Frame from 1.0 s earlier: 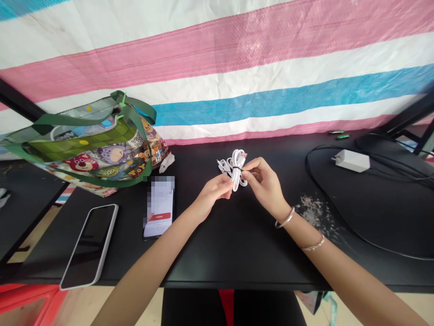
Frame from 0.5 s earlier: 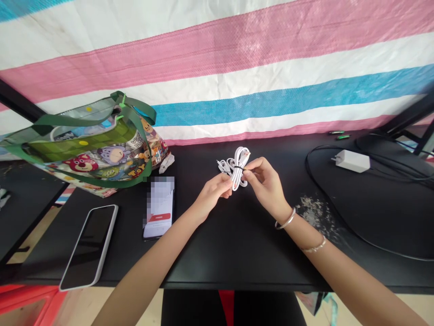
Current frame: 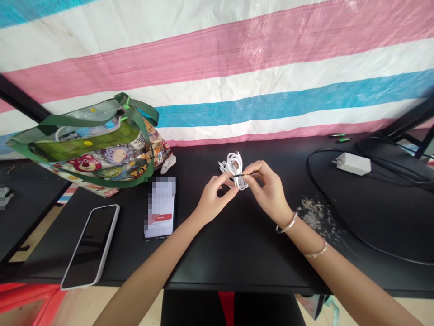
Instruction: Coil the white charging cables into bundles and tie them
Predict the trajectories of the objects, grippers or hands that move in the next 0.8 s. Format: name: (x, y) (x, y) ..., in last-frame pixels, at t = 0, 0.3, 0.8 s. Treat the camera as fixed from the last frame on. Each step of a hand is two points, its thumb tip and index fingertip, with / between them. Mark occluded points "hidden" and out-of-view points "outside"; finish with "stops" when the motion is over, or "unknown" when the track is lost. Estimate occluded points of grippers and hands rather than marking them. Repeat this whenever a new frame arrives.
coiled white charging cable with black tie: (237, 173) (235, 174) (237, 183)
left hand: (237, 187)/(239, 179) (230, 183)/(234, 175) (223, 177)/(232, 169)
right hand: (241, 173)/(243, 176) (236, 178)/(238, 182) (228, 187)/(234, 188)

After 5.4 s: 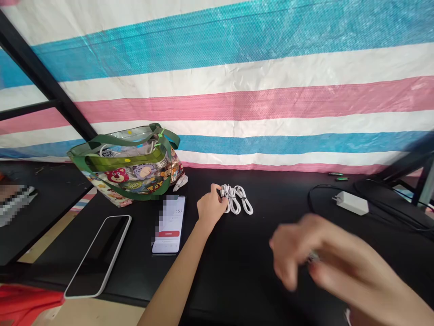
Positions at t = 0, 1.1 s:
right hand: (317, 287)/(298, 286) (252, 194)/(250, 193)

